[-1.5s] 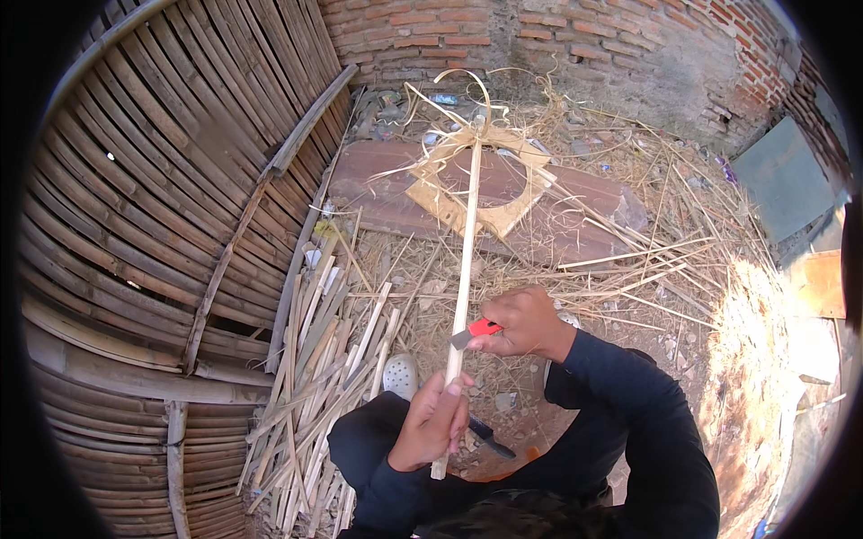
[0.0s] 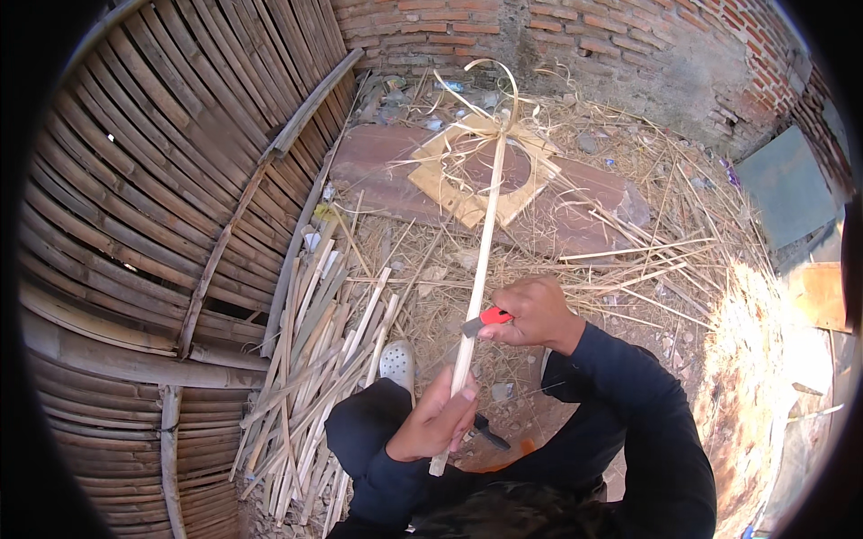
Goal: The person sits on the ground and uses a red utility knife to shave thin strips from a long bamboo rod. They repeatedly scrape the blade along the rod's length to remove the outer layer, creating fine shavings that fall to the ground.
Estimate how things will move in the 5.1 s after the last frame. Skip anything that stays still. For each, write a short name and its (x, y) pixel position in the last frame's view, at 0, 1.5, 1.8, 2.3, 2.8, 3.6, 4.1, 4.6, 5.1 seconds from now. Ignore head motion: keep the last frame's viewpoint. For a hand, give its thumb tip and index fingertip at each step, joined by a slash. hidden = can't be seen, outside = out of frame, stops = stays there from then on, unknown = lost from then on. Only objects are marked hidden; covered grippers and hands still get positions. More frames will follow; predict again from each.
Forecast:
long pale bamboo rod: (476, 296) (497, 310) (492, 307) (525, 323) (465, 290) (466, 299) (493, 313) (492, 317) (495, 308)
red utility knife: (491, 318) (525, 241) (523, 236) (579, 202) (492, 315) (481, 316) (521, 230) (530, 217) (582, 210)
left hand: (474, 386)/(476, 388) (481, 404)/(484, 405) (480, 411)/(478, 411) (500, 423)/(496, 422) (474, 383)/(477, 369) (474, 399)/(474, 382) (487, 411)/(488, 392) (484, 427)/(483, 405) (486, 415)/(490, 401)
right hand: (479, 325)/(510, 304) (500, 264)/(528, 262) (505, 256)/(534, 252) (565, 186)/(570, 188) (482, 326)/(509, 308) (470, 327)/(500, 307) (505, 237)/(527, 243) (519, 219)/(536, 223) (576, 208)/(587, 230)

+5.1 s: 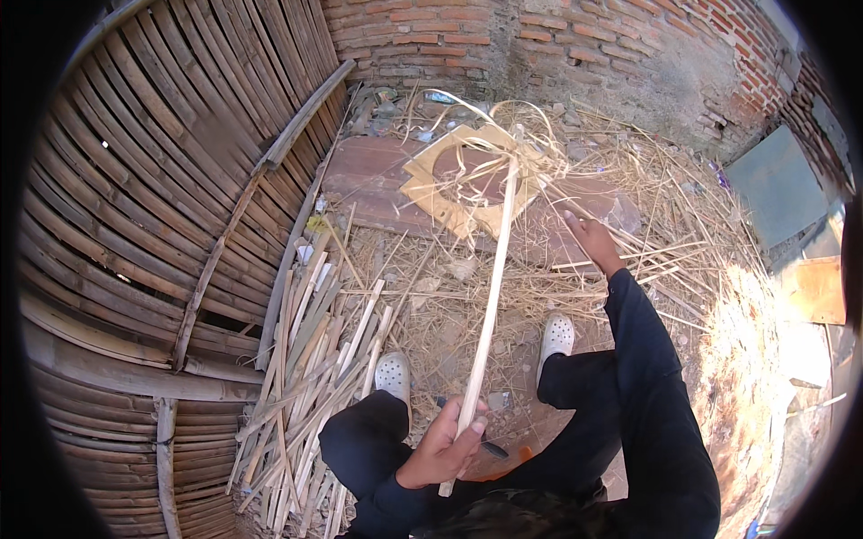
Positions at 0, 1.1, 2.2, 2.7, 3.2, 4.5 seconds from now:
long pale bamboo rod: (489, 317) (487, 362) (474, 269) (461, 287) (464, 294) (520, 326)
red utility knife: (573, 218) (520, 220) (520, 246) (482, 288) (482, 274) (563, 198)
left hand: (483, 423)/(488, 409) (485, 450)/(490, 445) (484, 323)/(489, 324) (480, 343)/(474, 340) (485, 350)/(477, 346) (517, 405)/(511, 392)
right hand: (567, 217)/(579, 237) (512, 212)/(509, 216) (511, 254)/(521, 264) (468, 306)/(501, 284) (468, 285)/(501, 270) (548, 188)/(561, 208)

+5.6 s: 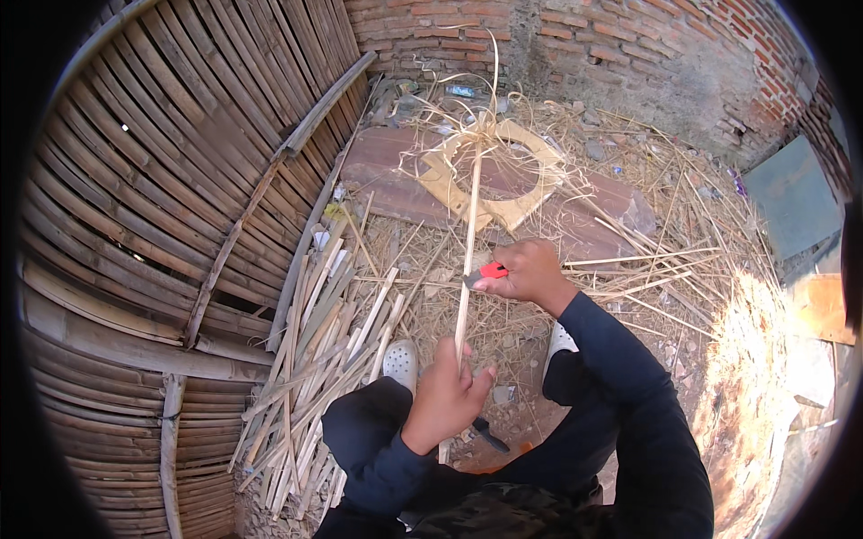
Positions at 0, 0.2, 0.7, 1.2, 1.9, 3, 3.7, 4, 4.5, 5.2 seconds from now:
long pale bamboo rod: (465, 292) (466, 293) (499, 321) (478, 305) (471, 293) (464, 289) (483, 301) (474, 300) (526, 330) (478, 301)
red utility knife: (489, 272) (491, 266) (535, 204) (532, 217) (487, 286) (491, 299) (510, 256) (494, 285) (581, 199) (506, 269)
left hand: (489, 371)/(465, 354) (492, 373)/(466, 357) (509, 398)/(489, 379) (489, 377)/(475, 365) (496, 382)/(475, 364) (481, 361)/(468, 356) (501, 392)/(485, 370) (496, 389)/(480, 367) (517, 426)/(509, 405) (501, 404)/(482, 382)
right hand: (471, 295)/(505, 274) (474, 283)/(508, 265) (516, 210)/(542, 217) (517, 217)/(537, 241) (474, 288)/(505, 278) (473, 314)/(505, 305) (491, 269)/(522, 257) (478, 291)/(510, 280) (562, 193)/(570, 207) (492, 269)/(522, 259)

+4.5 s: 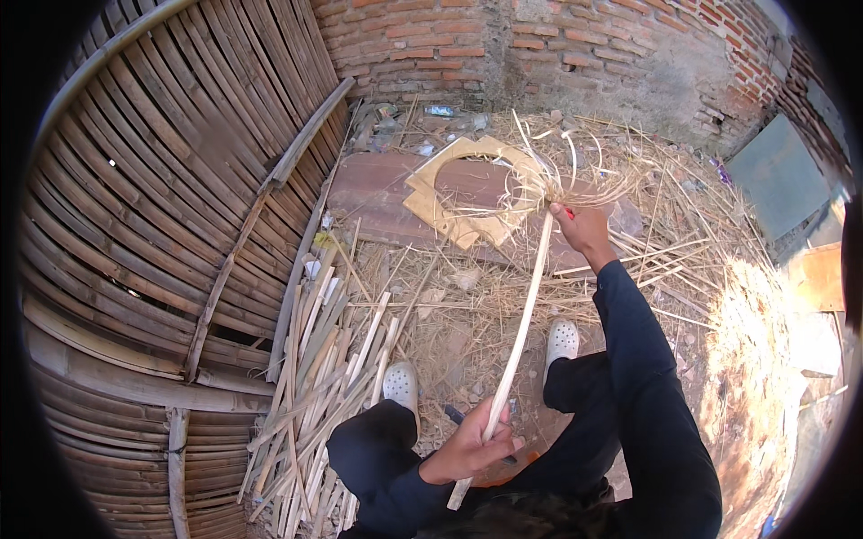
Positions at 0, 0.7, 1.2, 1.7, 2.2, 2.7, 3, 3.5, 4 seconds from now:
long pale bamboo rod: (519, 344) (470, 319) (473, 326) (495, 331) (464, 326) (453, 319) (459, 322) (459, 328) (498, 349)
red utility knife: (565, 210) (496, 286) (495, 288) (534, 221) (500, 285) (480, 312) (486, 301) (473, 330) (547, 227)
left hand: (518, 437)/(508, 417) (500, 417)/(480, 397) (497, 418)/(477, 400) (511, 434)/(493, 413) (488, 403)/(472, 391) (483, 401)/(462, 385) (484, 410)/(466, 394) (491, 415)/(469, 398) (506, 435)/(489, 416)
right hand: (546, 206)/(555, 219) (482, 287)/(511, 275) (475, 312)/(506, 298) (518, 223)/(537, 229) (484, 295)/(514, 294) (466, 331)/(500, 308) (466, 323)/(497, 308) (460, 336)/(488, 317) (521, 230)/(544, 248)

